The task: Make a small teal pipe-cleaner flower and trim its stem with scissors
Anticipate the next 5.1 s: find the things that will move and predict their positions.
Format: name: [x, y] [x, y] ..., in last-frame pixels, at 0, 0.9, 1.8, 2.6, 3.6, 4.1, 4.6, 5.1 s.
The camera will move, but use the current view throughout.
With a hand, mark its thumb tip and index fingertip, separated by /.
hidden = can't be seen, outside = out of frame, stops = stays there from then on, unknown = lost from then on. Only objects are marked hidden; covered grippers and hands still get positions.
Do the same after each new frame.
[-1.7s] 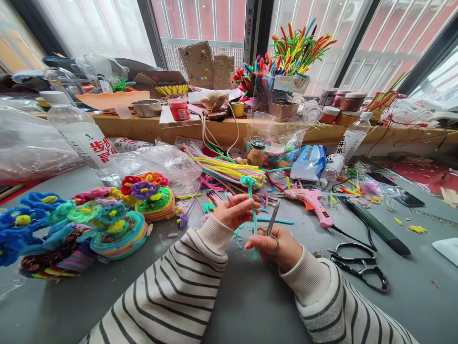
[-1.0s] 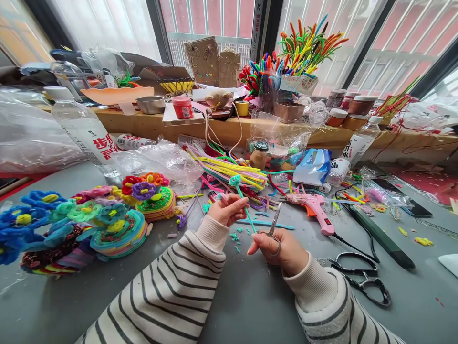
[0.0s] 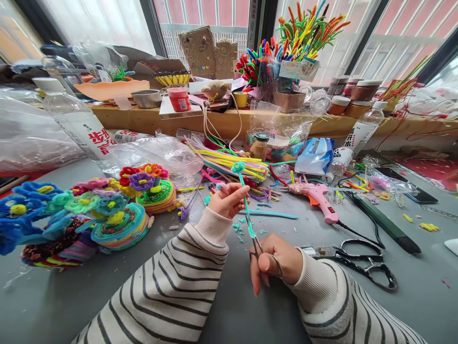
left hand: [250, 189]/[244, 190] [255, 194]/[246, 192] [249, 187]/[241, 188] [256, 194]/[245, 197] [255, 193]/[243, 197] [256, 193]/[246, 198] stops
right hand: [258, 259]/[254, 296] [275, 260]/[258, 296] [265, 250]/[243, 279] [252, 259]/[262, 293] [257, 253]/[266, 290] [262, 261]/[262, 291] [253, 261]/[269, 289] [256, 262]/[264, 292]

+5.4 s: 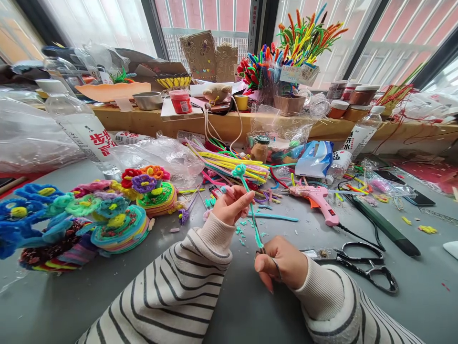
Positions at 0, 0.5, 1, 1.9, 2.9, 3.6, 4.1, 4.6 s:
left hand: [257, 194]/[246, 198] [257, 194]/[245, 198] [263, 202]/[252, 205] [255, 193]/[254, 198] [256, 197]/[252, 203] [255, 194]/[248, 198] [253, 192]/[248, 197] [254, 195]/[248, 202]
right hand: [253, 262]/[272, 292] [257, 259]/[265, 297] [260, 264]/[259, 292] [250, 263]/[270, 292] [257, 266]/[247, 293] [245, 256]/[266, 286] [243, 260]/[268, 283] [261, 272]/[242, 277]

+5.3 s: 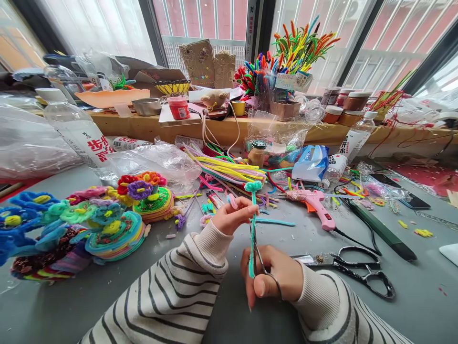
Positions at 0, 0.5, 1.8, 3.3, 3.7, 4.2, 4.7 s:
teal pipe-cleaner flower: [254, 214] [255, 213] [252, 208] [253, 224] [251, 222] [250, 221] [253, 219]
small metal scissors: [257, 251] [258, 249] [271, 234] [257, 251] stops
left hand: [258, 209]/[253, 212] [258, 209]/[254, 213] [255, 204]/[251, 207] [255, 205]/[248, 208] [254, 204]/[249, 207] [252, 201]/[243, 206] [251, 200]/[245, 202]
right hand: [258, 286]/[251, 309] [256, 282]/[248, 306] [250, 250]/[243, 277] [257, 273]/[248, 309] [254, 282]/[246, 311] [250, 271]/[254, 308] [256, 264]/[254, 310]

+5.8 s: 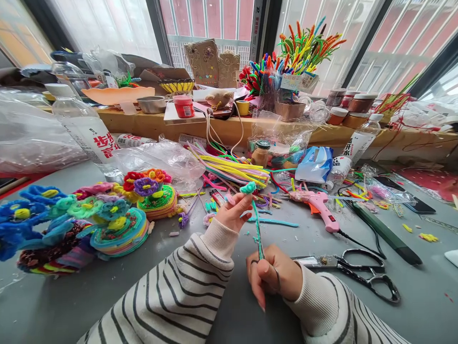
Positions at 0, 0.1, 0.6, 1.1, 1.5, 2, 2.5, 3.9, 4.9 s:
teal pipe-cleaner flower: [256, 214] [256, 214] [258, 221] [258, 218] [259, 221] [260, 214] [260, 220] [258, 218] [245, 198]
small metal scissors: [260, 249] [261, 248] [261, 246] [262, 246] [261, 246] [262, 248] [260, 243] [261, 244] [285, 223]
left hand: [252, 197]/[247, 199] [253, 198]/[248, 199] [258, 202]/[250, 206] [255, 199]/[251, 201] [259, 202]/[255, 204] [253, 197]/[249, 199] [260, 203]/[255, 207] [257, 202]/[253, 204] [257, 202]/[256, 203]
right hand: [260, 261]/[265, 306] [262, 263]/[265, 304] [269, 267]/[259, 305] [261, 260]/[262, 301] [266, 261]/[261, 301] [250, 258]/[270, 299] [265, 267]/[252, 300] [252, 255]/[267, 292] [263, 224]/[259, 247]

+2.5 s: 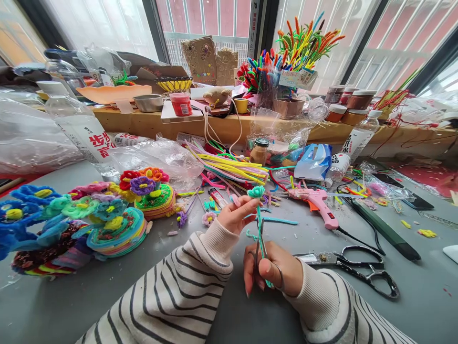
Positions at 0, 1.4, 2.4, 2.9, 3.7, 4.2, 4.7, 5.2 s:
teal pipe-cleaner flower: [259, 220] [257, 218] [245, 197] [250, 194] [252, 178] [248, 187] [241, 185] [243, 183]
small metal scissors: [260, 243] [261, 244] [285, 222] [284, 226] [264, 238] [261, 243] stops
right hand: [264, 267]/[252, 300] [252, 254]/[267, 292] [262, 223]/[259, 247] [255, 236]/[254, 246] [274, 259]/[249, 290] [266, 269]/[247, 297] [266, 274]/[246, 297] [260, 275]/[247, 290]

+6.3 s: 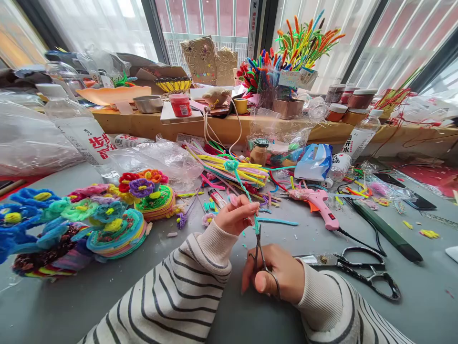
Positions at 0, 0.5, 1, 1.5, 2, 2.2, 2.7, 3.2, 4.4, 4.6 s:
left hand: [259, 206]/[246, 214] [257, 204]/[245, 210] [254, 201]/[243, 209] [257, 203]/[245, 212] [254, 203]/[242, 211] [257, 203]/[243, 211] [257, 206]/[243, 213] [254, 201]/[238, 209] [256, 207]/[242, 213] [255, 205]/[241, 212]
right hand: [259, 280]/[245, 295] [248, 269]/[258, 302] [259, 274]/[247, 290] [251, 271]/[248, 295] [256, 277]/[248, 302] [264, 280]/[248, 304] [269, 276]/[258, 317] [256, 264]/[269, 308] [257, 266]/[268, 310] [252, 270]/[273, 309]

